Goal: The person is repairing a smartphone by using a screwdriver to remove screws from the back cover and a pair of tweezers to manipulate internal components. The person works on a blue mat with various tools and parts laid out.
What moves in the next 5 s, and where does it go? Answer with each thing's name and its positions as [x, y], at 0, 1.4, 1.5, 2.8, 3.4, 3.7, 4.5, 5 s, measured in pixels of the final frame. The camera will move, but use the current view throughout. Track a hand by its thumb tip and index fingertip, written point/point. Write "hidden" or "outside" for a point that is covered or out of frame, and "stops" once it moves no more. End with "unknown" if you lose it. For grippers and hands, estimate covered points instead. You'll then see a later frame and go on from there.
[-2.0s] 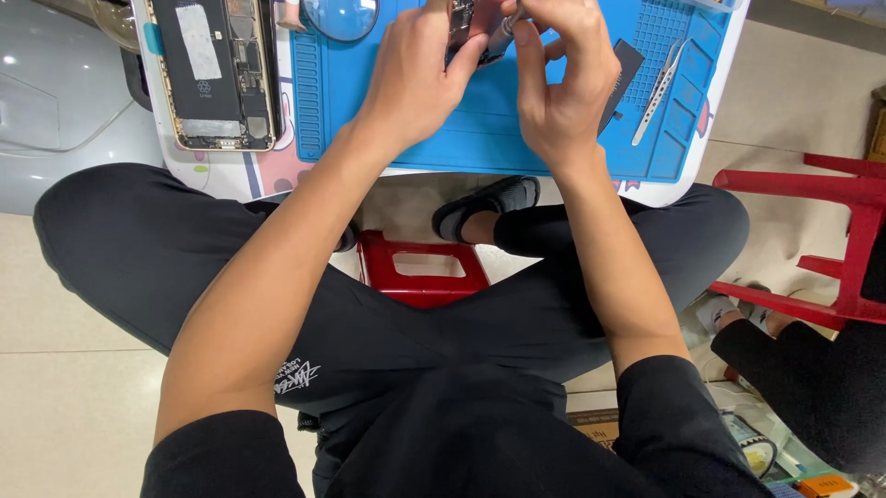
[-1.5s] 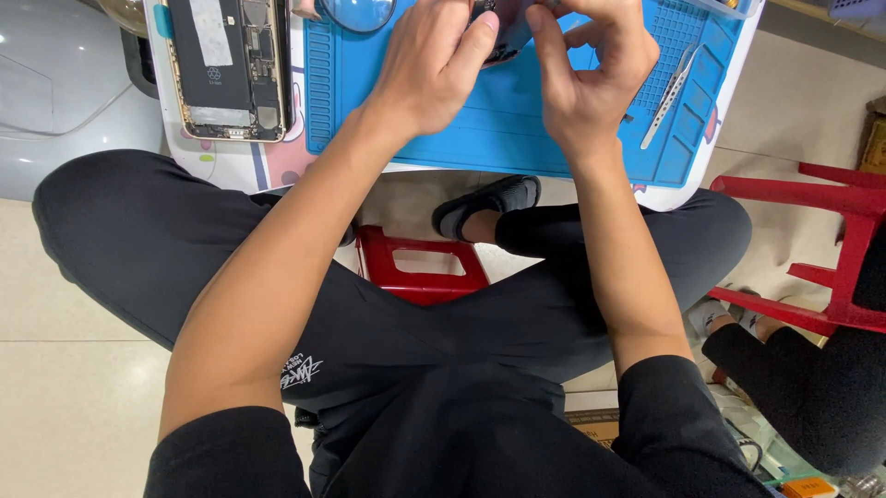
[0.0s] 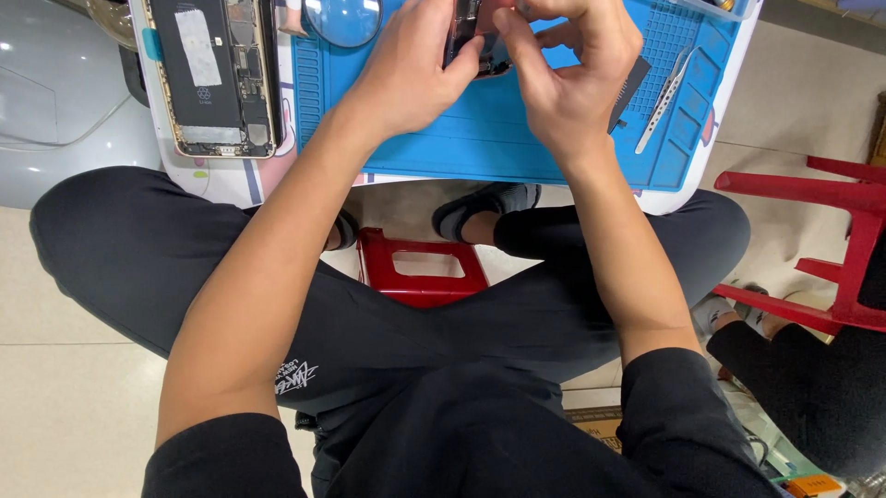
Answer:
opened rose-gold phone housing: [479, 21] [495, 4] [495, 6] [494, 2] [494, 6] [496, 3] [502, 8] [497, 13]
silver precision screwdriver: [504, 22] [532, 18] [531, 20] [518, 24] [519, 27] [524, 26] [520, 41] [517, 40]
left hand: [483, 39]/[485, 9] [486, 38]/[490, 7] [487, 38]/[490, 8] [482, 41]/[496, 12] [481, 44]/[481, 27] [485, 43]/[492, 22] [489, 45]/[504, 16] [485, 49]/[492, 30]
right hand: [511, 8]/[530, 18] [524, 17]/[542, 12] [528, 14]/[545, 10] [531, 8]/outside [527, 3]/[543, 5] [533, 8]/[550, 5] [524, 8]/[544, 32] [526, 13]/[545, 28]

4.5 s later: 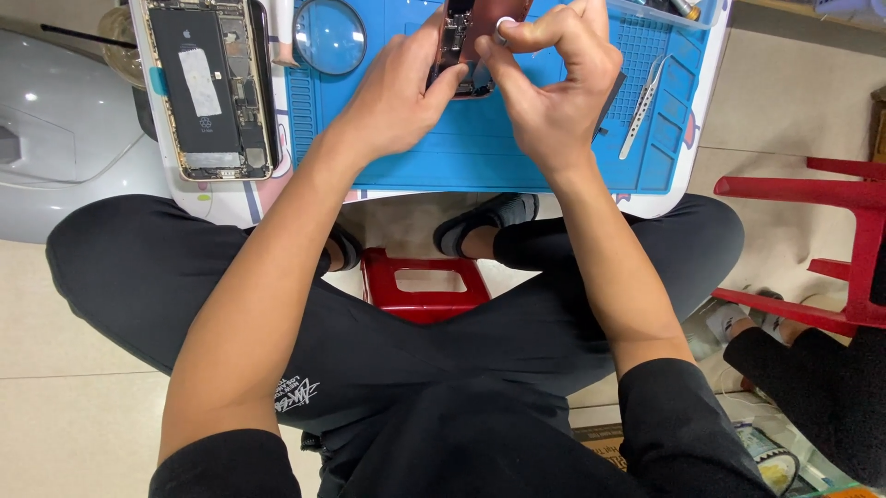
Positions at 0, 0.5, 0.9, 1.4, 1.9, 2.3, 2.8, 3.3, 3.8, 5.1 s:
opened rose-gold phone housing: [473, 30] [469, 35] [482, 30] [483, 55] [487, 69] [482, 68] [483, 69] [482, 72] [474, 70] [472, 78]
silver precision screwdriver: [489, 58] [487, 56] [602, 63] [562, 155] [564, 158] [560, 155] [561, 157] [559, 160] [553, 156] [548, 165]
left hand: [464, 64]/[476, 38] [461, 69]/[466, 51] [463, 62]/[465, 45] [493, 94]/[495, 70] [498, 107]/[498, 73] [494, 103]/[495, 67] [494, 103]/[493, 73] [496, 106]/[496, 73] [491, 103]/[492, 70] [518, 139]/[493, 69]
right hand: [490, 28]/[509, 49] [493, 33]/[511, 45] [623, 38]/[645, 17] [533, 150]/[521, 149] [536, 160]/[520, 156] [532, 153]/[522, 155] [529, 154]/[518, 152] [527, 156]/[517, 155] [526, 150]/[512, 152] [519, 157]/[508, 156]

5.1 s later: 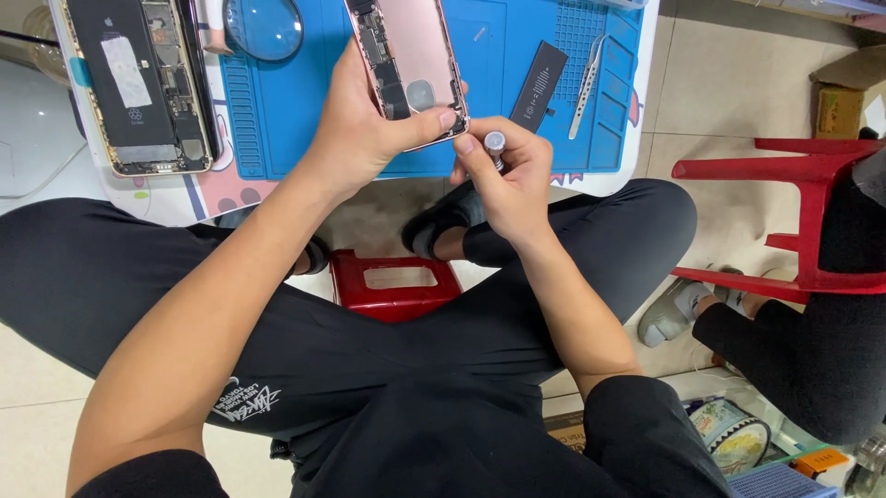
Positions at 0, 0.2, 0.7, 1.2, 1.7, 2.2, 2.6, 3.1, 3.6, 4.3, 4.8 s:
opened rose-gold phone housing: [407, 58] [406, 50] [443, 151] [420, 111] [425, 121] [438, 118] stops
silver precision screwdriver: [494, 145] [497, 125] [508, 105] outside outside outside stops
left hand: [456, 116]/[426, 47] [454, 107]/[418, 51] [442, 140]/[452, 84] [416, 92]/[402, 41] [420, 110]/[392, 28] [430, 114]/[417, 62] [434, 144]/[424, 93] [432, 126]/[423, 84] [423, 112]/[418, 73] [436, 160]/[420, 83] [424, 124]/[419, 88]
right hand: [461, 137]/[452, 136] [476, 117]/[469, 118] [484, 99]/[480, 91] outside outside [517, 10]/outside [488, 26]/[502, 25] [489, 28]/[503, 34] [496, 35]/[505, 45] [529, 117]/[574, 57] [495, 49]/[497, 43]

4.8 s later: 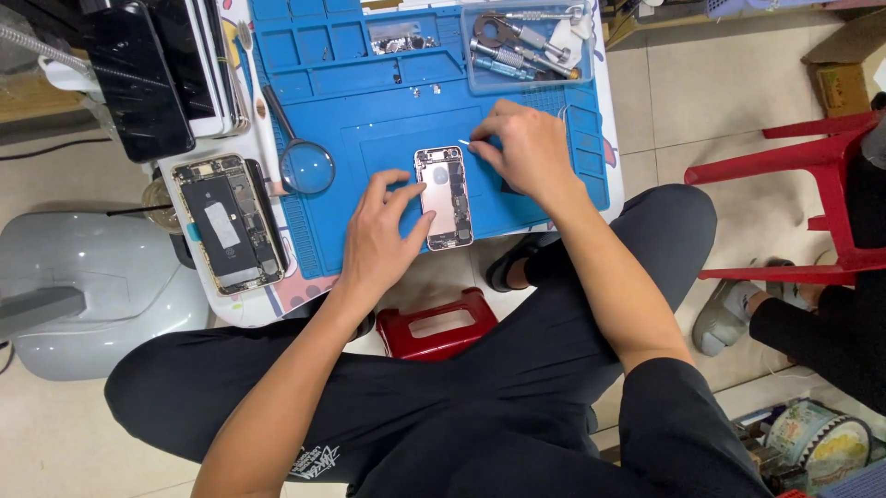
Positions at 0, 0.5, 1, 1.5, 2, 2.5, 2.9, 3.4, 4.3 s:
curved metal tweezers: [562, 122] [562, 122] [591, 117] [544, 150] [531, 150] [522, 154] [531, 154] [506, 168] [452, 178]
tiny pale strip part: [464, 142] [466, 148] [466, 148] [466, 148] [466, 148] [465, 147] [456, 148] [444, 160] [423, 180]
left hand: [431, 215]/[422, 189] [482, 182]/[462, 146] [483, 184]/[460, 149] [478, 185]/[460, 148] [477, 185]/[461, 146] [476, 189]/[460, 147] [465, 165]/[456, 139] [418, 174]/[423, 182] [419, 185]/[424, 188]
right hand: [475, 146]/[475, 141] [548, 123]/[563, 128] [566, 127]/[568, 125] [514, 140]/[508, 139] [502, 142]/[497, 144] [495, 147]/[488, 151] [504, 147]/[493, 149] [489, 158]/[479, 158] [438, 180]/[429, 178]

